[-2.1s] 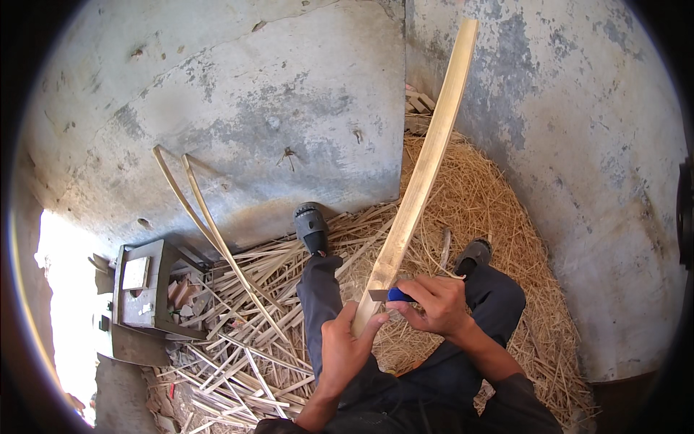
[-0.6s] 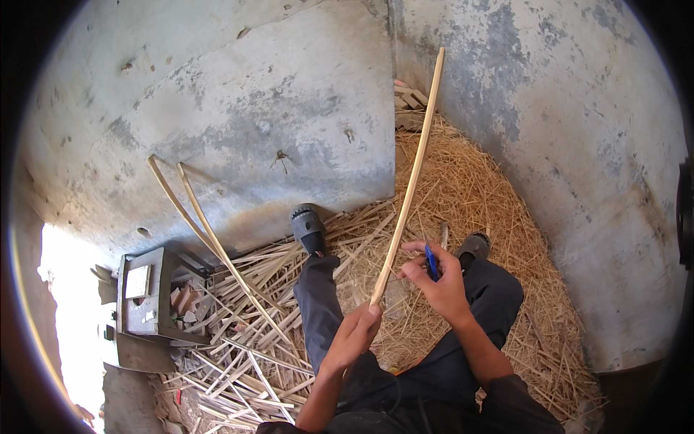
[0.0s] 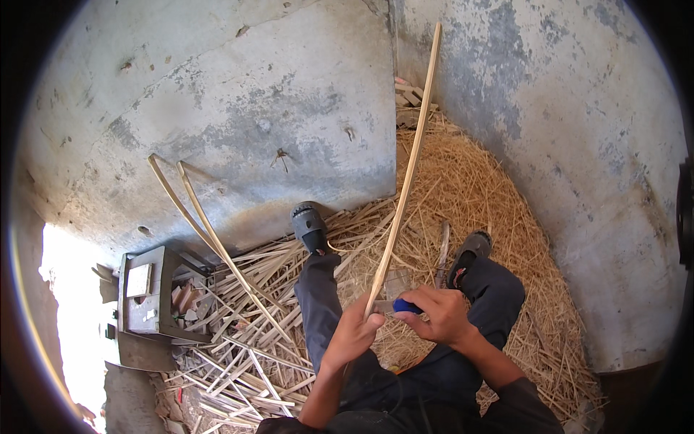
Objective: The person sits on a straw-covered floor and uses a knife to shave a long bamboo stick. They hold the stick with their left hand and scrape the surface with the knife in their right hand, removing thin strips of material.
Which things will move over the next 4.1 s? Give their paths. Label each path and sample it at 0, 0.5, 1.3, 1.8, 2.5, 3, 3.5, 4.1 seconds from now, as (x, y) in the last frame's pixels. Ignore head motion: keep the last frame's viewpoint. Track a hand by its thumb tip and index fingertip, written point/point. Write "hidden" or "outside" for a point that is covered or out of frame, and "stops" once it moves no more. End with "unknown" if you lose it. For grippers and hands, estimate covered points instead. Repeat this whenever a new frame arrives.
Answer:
long flat bamboo strip: (408, 182) (409, 182) (411, 182) (416, 197) (433, 190) (436, 187) (432, 186) (427, 187)
blue-handled knife: (401, 306) (388, 301) (392, 296) (476, 240) (422, 299) (405, 299) stops
left hand: (378, 317)/(381, 311) (388, 304)/(379, 305) (379, 300)/(375, 303) (372, 311)/(373, 329) (389, 301)/(383, 300) (397, 303)/(386, 304) (393, 302)/(381, 302) (387, 305)/(374, 310)
right hand: (396, 315)/(403, 295) (387, 310)/(393, 294) (387, 306)/(399, 289) (466, 241)/(473, 237) (410, 307)/(421, 291) (396, 309)/(407, 293) stops

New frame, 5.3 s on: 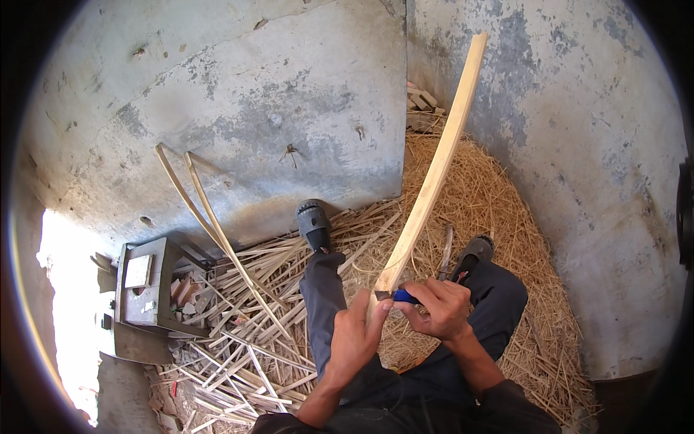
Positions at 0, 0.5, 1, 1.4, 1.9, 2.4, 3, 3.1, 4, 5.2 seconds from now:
long flat bamboo strip: (434, 182) (450, 222) (410, 179) (428, 177) (428, 177) (436, 196) (434, 191) (436, 189) (442, 188) (432, 204)
blue-handled knife: (400, 295) (483, 221) (428, 290) (405, 296) (401, 294) (460, 234) (431, 290) (418, 303) (406, 296) (433, 250)
left hand: (390, 300)/(376, 306) (388, 327)/(384, 335) (371, 302)/(377, 312) (385, 306)/(386, 302) (389, 298)/(386, 302) (389, 314)/(384, 316) (400, 319)/(380, 312) (403, 319)/(380, 311) (395, 301)/(377, 304) (381, 320)/(362, 322)
right hand: (395, 303)/(409, 288) (474, 218)/(480, 217) (418, 298)/(426, 283) (396, 309)/(406, 290) (396, 303)/(404, 285) (448, 236)/(455, 231) (421, 300)/(430, 283) (408, 312)/(417, 295) (398, 305)/(414, 290) (422, 256)/(437, 246)

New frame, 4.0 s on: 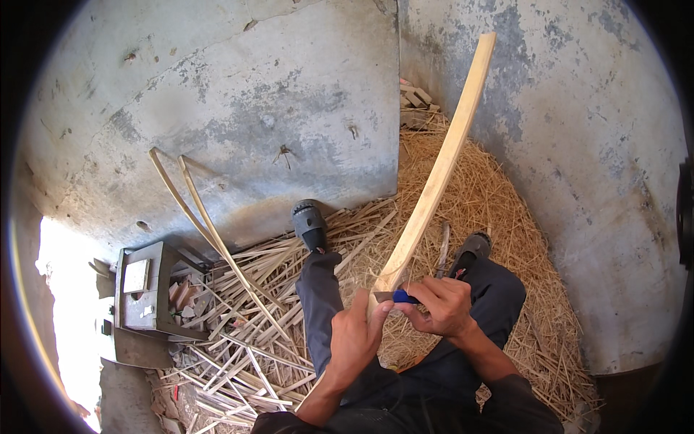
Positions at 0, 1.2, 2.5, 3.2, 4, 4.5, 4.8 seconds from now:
long flat bamboo strip: (436, 187) (426, 203) (379, 210) (431, 188) (415, 135) (411, 139) (400, 144)
blue-handled knife: (401, 296) (427, 249) hidden (462, 190) (399, 268) (394, 267) (390, 263)
left hand: (391, 301)/(372, 305) (377, 321)/(358, 323) (358, 305)/(354, 311) (391, 290)/(372, 293) (393, 279)/(371, 276) (393, 273)/(368, 278) (384, 268)/(366, 276)
right hand: (393, 306)/(409, 290) (417, 256)/(432, 246) (442, 169)/(435, 178) (435, 194)/(430, 189) (394, 280)/(399, 258) (393, 277)/(396, 258) (389, 274)/(395, 255)

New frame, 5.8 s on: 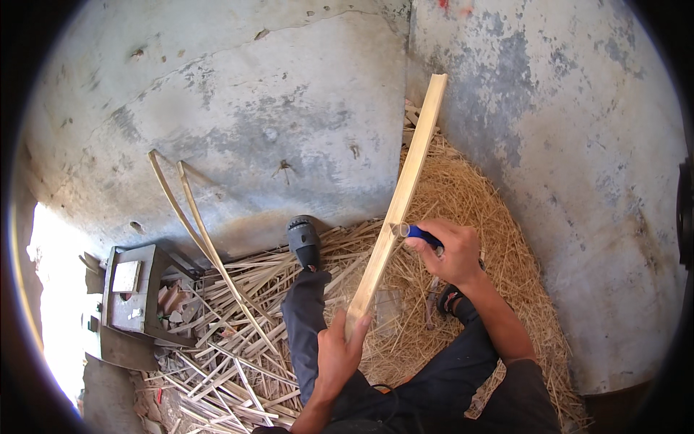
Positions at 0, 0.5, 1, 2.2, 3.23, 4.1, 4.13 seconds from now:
long flat bamboo strip: (399, 208) (384, 237) (390, 305) (398, 201) (415, 212) (400, 242) (401, 239)
blue-handled knife: (415, 231) (416, 210) (485, 166) (405, 280) (410, 267) (457, 225) (443, 245)
left hand: (367, 318)/(352, 326) (353, 343)/(340, 350) (345, 389)/(338, 386) (353, 320)/(359, 340) (371, 328)/(366, 337) (351, 349)/(348, 361) (353, 346)/(350, 358)
right hand: (407, 240)/(417, 227) (408, 217)/(416, 206) (473, 156)/(475, 161) (397, 292)/(407, 272) (404, 276)/(416, 261) (447, 231)/(453, 222) (435, 249)/(442, 237)

